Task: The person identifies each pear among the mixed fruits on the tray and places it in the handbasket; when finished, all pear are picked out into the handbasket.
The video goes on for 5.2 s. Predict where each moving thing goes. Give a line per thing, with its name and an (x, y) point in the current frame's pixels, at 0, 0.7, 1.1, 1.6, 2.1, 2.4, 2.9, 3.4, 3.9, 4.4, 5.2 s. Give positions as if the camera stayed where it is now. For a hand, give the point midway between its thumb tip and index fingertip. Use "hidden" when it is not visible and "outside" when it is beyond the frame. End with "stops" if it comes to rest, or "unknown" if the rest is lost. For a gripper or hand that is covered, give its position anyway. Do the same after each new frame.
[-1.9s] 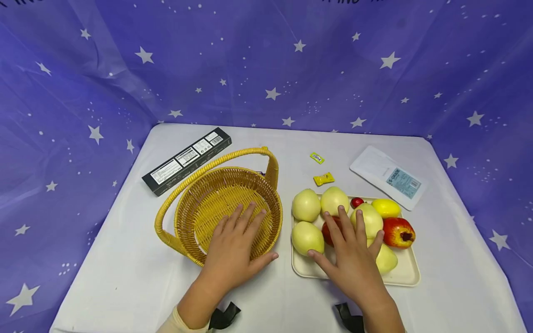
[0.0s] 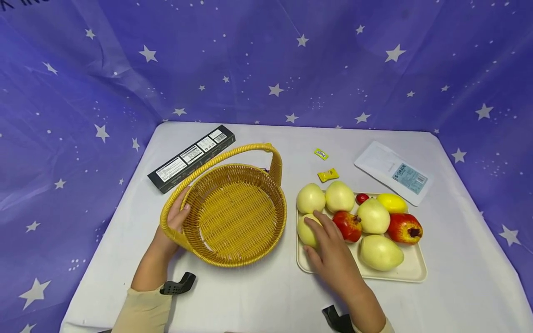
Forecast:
pale yellow pear: (310, 229) (291, 214) (229, 199) (211, 194) (206, 201) (228, 186) stops
pale yellow pear: (381, 253) (381, 253) (381, 253) (381, 253) (381, 253) (381, 253) (381, 253) (369, 251) (372, 253) (332, 221) (203, 205)
right hand: (305, 235) (286, 219) (222, 200) (206, 197) (200, 201) (214, 195) (329, 218) (356, 245) (363, 249) (324, 222) (196, 209)

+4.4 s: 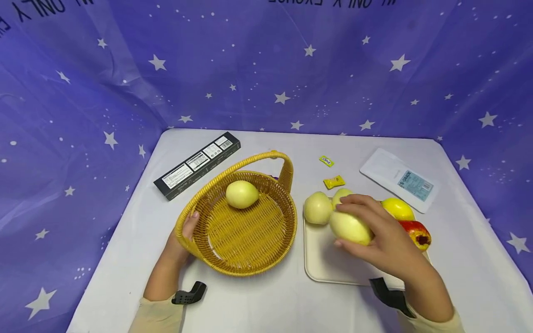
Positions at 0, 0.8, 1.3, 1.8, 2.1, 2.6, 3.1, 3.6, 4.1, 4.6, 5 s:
pale yellow pear: (351, 228) (215, 212) (210, 220) (216, 211) stops
pale yellow pear: (382, 222) (382, 222) (382, 222) (382, 222) (382, 222) (376, 219) (372, 223) (376, 221) (307, 205) (225, 216) (219, 237)
right hand: (335, 229) (204, 216) (202, 221) (216, 219) (305, 224) (369, 216) (368, 222) (373, 220) (299, 209) (218, 221) (212, 244)

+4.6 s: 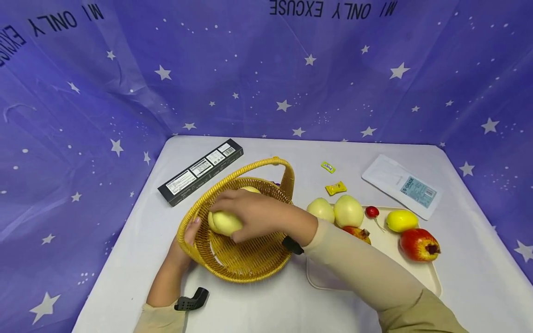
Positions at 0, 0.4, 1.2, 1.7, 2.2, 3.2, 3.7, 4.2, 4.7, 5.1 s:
pale yellow pear: (227, 221) (221, 242) (223, 250) stops
pale yellow pear: (348, 212) (348, 212) (348, 212) (348, 212) (346, 212) (317, 213) (246, 219) (238, 226) (243, 232) (244, 229)
right hand: (220, 226) (214, 249) (216, 248) (320, 205) (344, 207) (314, 211) (238, 221) (231, 230) (239, 238) (243, 235)

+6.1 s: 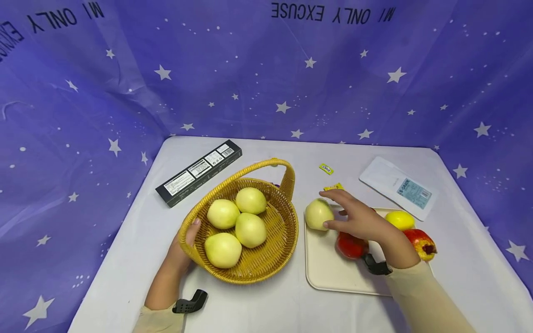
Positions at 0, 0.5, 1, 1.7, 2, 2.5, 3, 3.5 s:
pale yellow pear: (318, 215) (317, 216) (323, 202) (269, 225) (260, 246) (256, 262) (252, 263) (253, 260)
right hand: (322, 211) (316, 215) (322, 201) (265, 225) (252, 248) (245, 265) (239, 262) (237, 264)

